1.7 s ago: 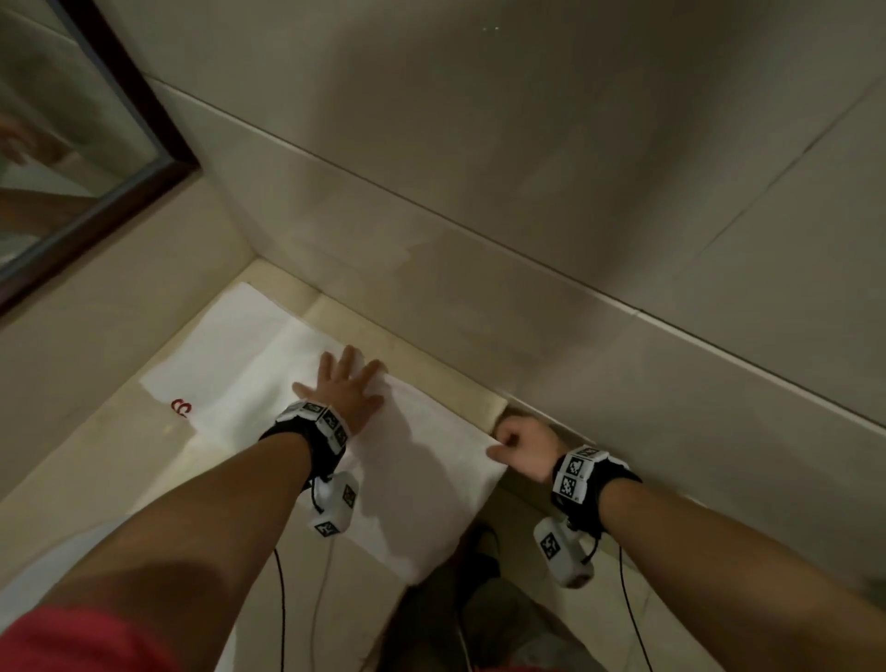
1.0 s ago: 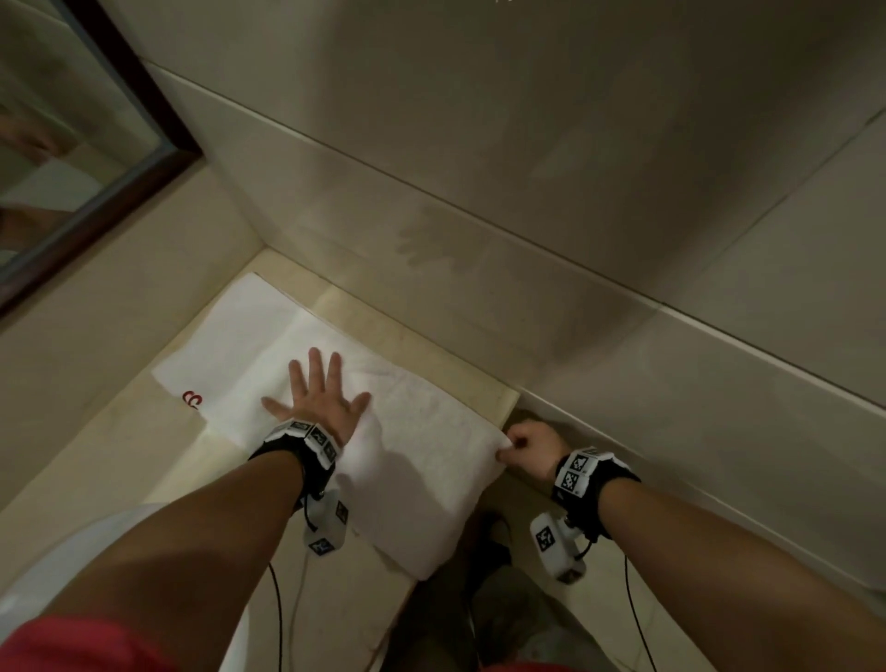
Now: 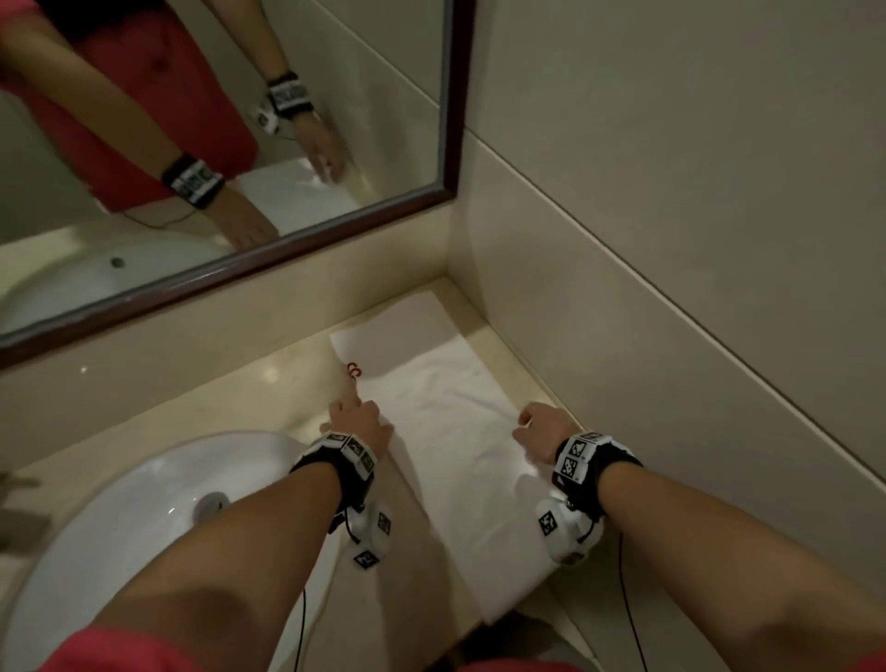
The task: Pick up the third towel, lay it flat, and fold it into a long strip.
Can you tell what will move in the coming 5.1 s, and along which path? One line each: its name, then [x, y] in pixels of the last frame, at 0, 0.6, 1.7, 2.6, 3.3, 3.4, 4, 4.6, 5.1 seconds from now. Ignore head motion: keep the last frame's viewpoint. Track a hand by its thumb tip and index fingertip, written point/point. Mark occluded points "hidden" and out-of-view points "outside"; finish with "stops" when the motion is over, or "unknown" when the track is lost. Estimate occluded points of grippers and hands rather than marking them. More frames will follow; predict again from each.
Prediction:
white towel with red logo: [446, 441] [444, 431] [451, 436] [451, 422] [446, 422] [446, 424] [454, 427] stops
left hand: [387, 423]/[373, 416] [388, 423]/[375, 439] [402, 440]/[394, 448] [366, 385]/[365, 388] [335, 339]/[337, 343] [331, 339]/[335, 341] [351, 381]/[348, 377] [421, 463]/[425, 458] [468, 541]/[475, 550]
right hand: [517, 428]/[522, 422] [484, 379]/[493, 378] [492, 394]/[499, 381] [480, 339]/[469, 339] [449, 310]/[432, 303] [442, 307]/[429, 298] [465, 346]/[463, 323] [544, 435]/[544, 406] [606, 494]/[597, 473]

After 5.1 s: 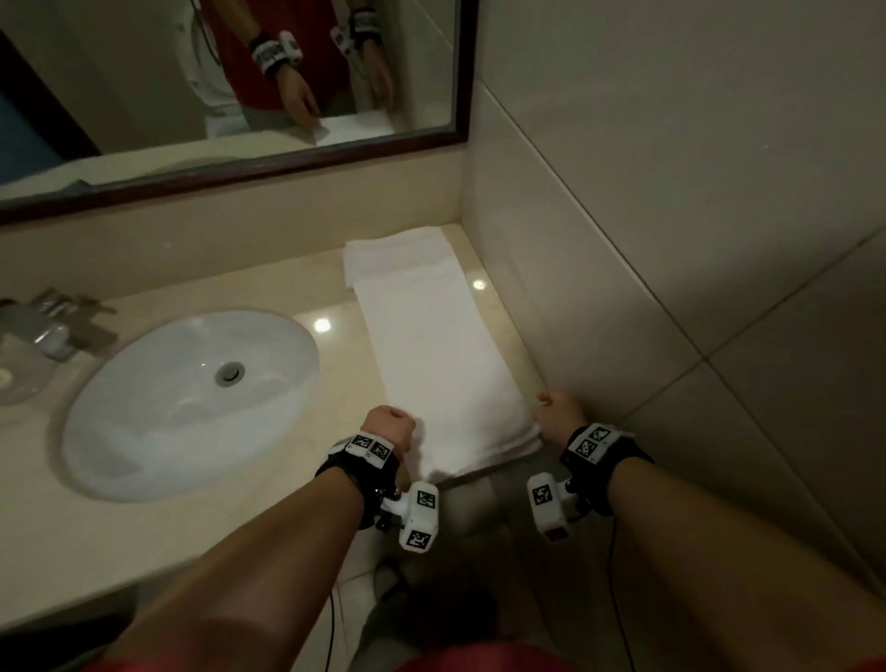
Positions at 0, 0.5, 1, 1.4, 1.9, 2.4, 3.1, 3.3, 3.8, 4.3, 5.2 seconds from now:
left hand: [404, 416]/[410, 427] [427, 484]/[424, 471] [426, 482]/[422, 475] [426, 490]/[419, 484] [418, 493]/[412, 488] [420, 496]/[414, 490] [426, 504]/[424, 500] [424, 511]/[424, 507] [427, 510]/[428, 513] [418, 510]/[430, 496] [408, 449]/[405, 452]
right hand: [538, 415]/[540, 401] [526, 432]/[531, 429] [536, 431]/[533, 430] [532, 442]/[526, 442] [529, 449]/[534, 443] [518, 456]/[514, 464] [534, 467]/[537, 465] [542, 468]/[540, 472] [545, 472]/[548, 463] [549, 462]/[537, 455] [522, 416]/[525, 422]

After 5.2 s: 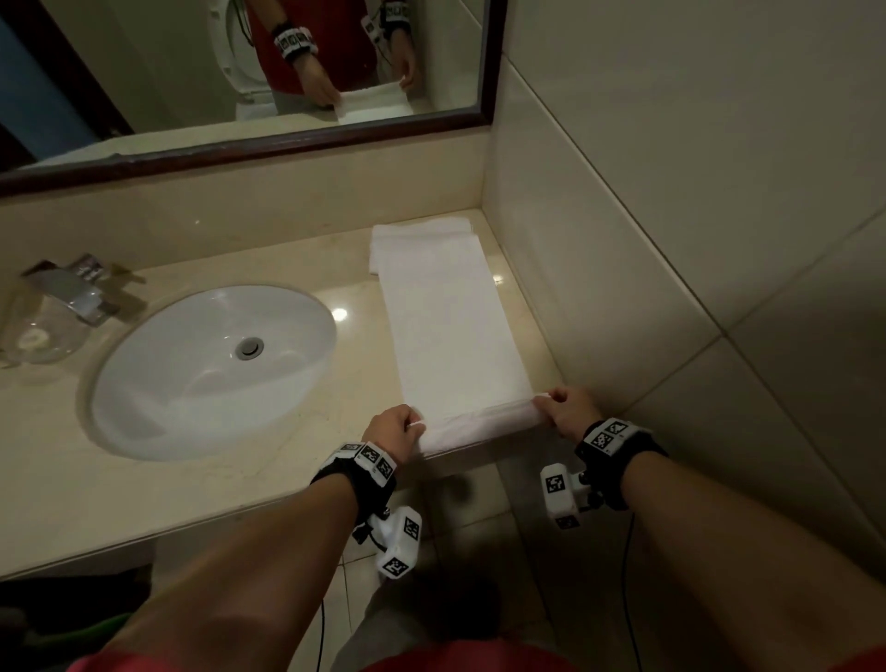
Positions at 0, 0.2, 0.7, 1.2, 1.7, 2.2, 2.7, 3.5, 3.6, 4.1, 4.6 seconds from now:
white towel with red logo: [448, 335] [446, 333] [442, 328] [442, 331] [443, 334] [444, 331] [445, 334] [443, 324] [443, 324] [437, 318] [435, 317]
left hand: [419, 423]/[416, 427] [417, 413]/[416, 418] [419, 405]/[417, 414] [421, 421]/[419, 428] [422, 430]/[420, 435] [426, 439]/[436, 442] [431, 446]/[444, 425] [428, 430]/[432, 420] [426, 424]/[431, 414] [422, 402]/[430, 399] [421, 404]/[425, 400]
right hand: [534, 398]/[537, 404] [529, 393]/[534, 399] [526, 393]/[533, 398] [526, 401]/[530, 401] [530, 407]/[533, 408] [534, 421]/[524, 418] [528, 445]/[511, 424] [514, 414]/[510, 407] [513, 411]/[508, 403] [510, 390]/[503, 387] [513, 391]/[508, 386]

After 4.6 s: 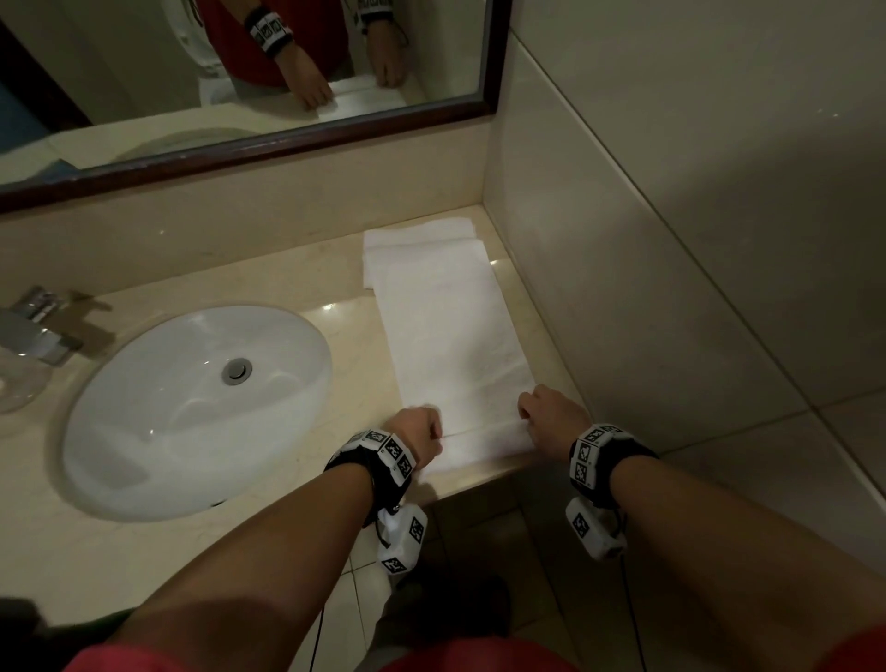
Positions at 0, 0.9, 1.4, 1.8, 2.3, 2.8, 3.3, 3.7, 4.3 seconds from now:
left hand: [433, 442]/[437, 440] [450, 478]/[453, 447] [446, 467]/[449, 446] [443, 460]/[448, 440] [438, 458]/[443, 437] [430, 442]/[436, 424] [427, 442]/[433, 430] [418, 435]/[431, 437] [434, 464]/[430, 448]
right hand: [532, 421]/[526, 416] [534, 466]/[517, 433] [533, 463]/[511, 435] [514, 448]/[500, 431] [514, 437]/[504, 430] [514, 432]/[498, 408] [521, 428]/[501, 404] [508, 429]/[505, 425] [514, 452]/[491, 423]

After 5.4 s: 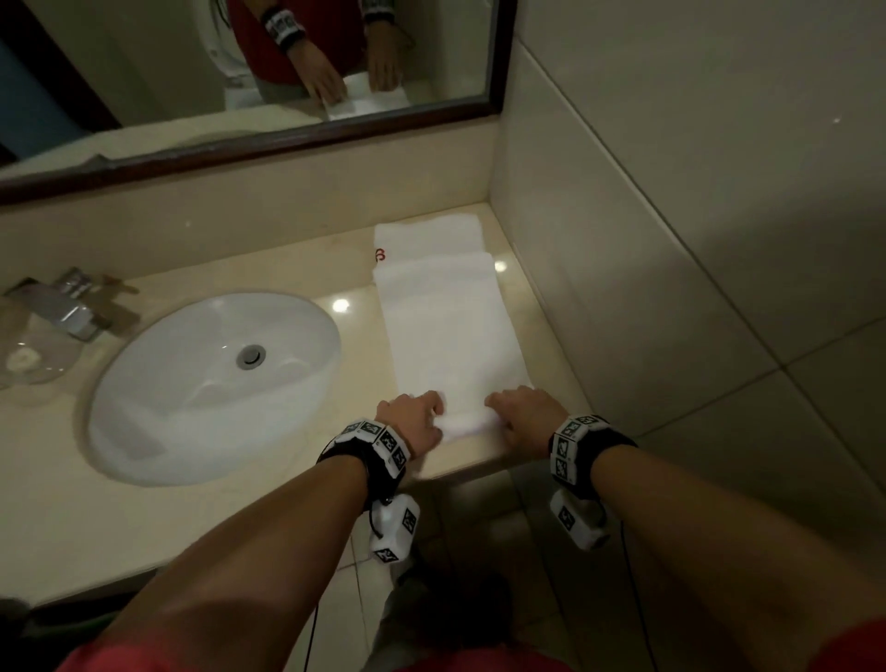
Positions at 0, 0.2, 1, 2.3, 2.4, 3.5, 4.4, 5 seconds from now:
left hand: [437, 430]/[437, 411] [432, 424]/[439, 413] [424, 412]/[433, 407] [447, 442]/[438, 410] [440, 447]/[437, 413] [428, 437]/[427, 416] [418, 403]/[430, 403] [419, 395]/[418, 394]
right hand: [505, 423]/[491, 404] [503, 420]/[489, 397] [495, 399]/[492, 396] [507, 438]/[496, 410] [507, 438]/[494, 408] [496, 435]/[486, 413] [487, 395]/[484, 393] [485, 386]/[475, 379]

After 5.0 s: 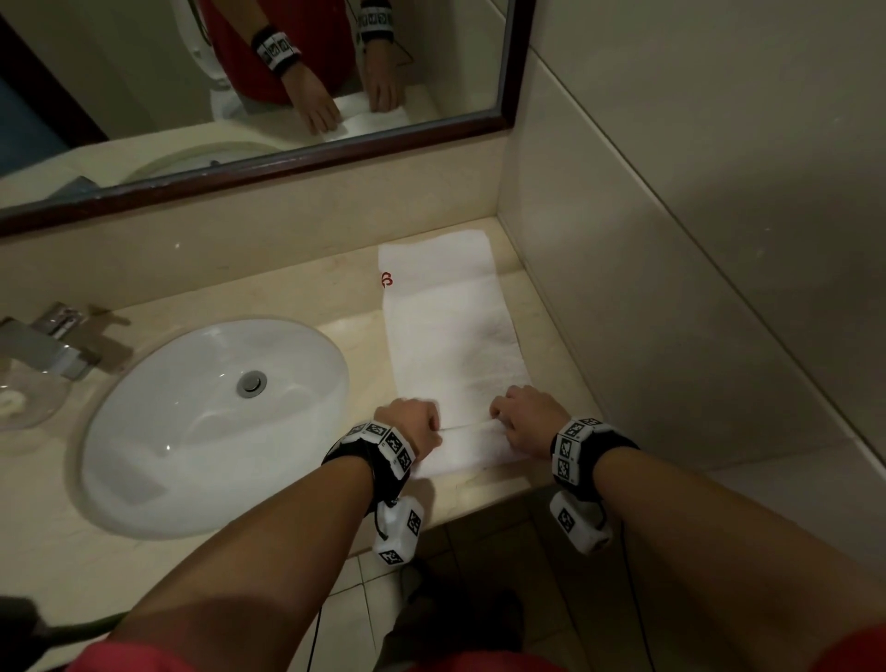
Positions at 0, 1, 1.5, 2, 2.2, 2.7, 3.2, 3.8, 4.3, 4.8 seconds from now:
white towel with red logo: [451, 351] [459, 353] [459, 363] [458, 379] [456, 378] [452, 377] [448, 372] [455, 377] [455, 377] [450, 393]
left hand: [436, 433]/[435, 432] [444, 465]/[451, 431] [456, 479]/[458, 438] [456, 487]/[452, 453] [449, 483]/[442, 453] [439, 457]/[439, 452] [431, 435]/[437, 433] [437, 443]/[440, 437] [439, 477]/[441, 439] [451, 494]/[444, 449]
right hand: [505, 421]/[494, 413] [525, 474]/[503, 429] [531, 471]/[508, 436] [522, 478]/[501, 445] [514, 471]/[498, 443] [502, 445]/[498, 428] [506, 423]/[499, 418] [522, 456]/[514, 443] [526, 486]/[505, 440] [525, 496]/[497, 450]

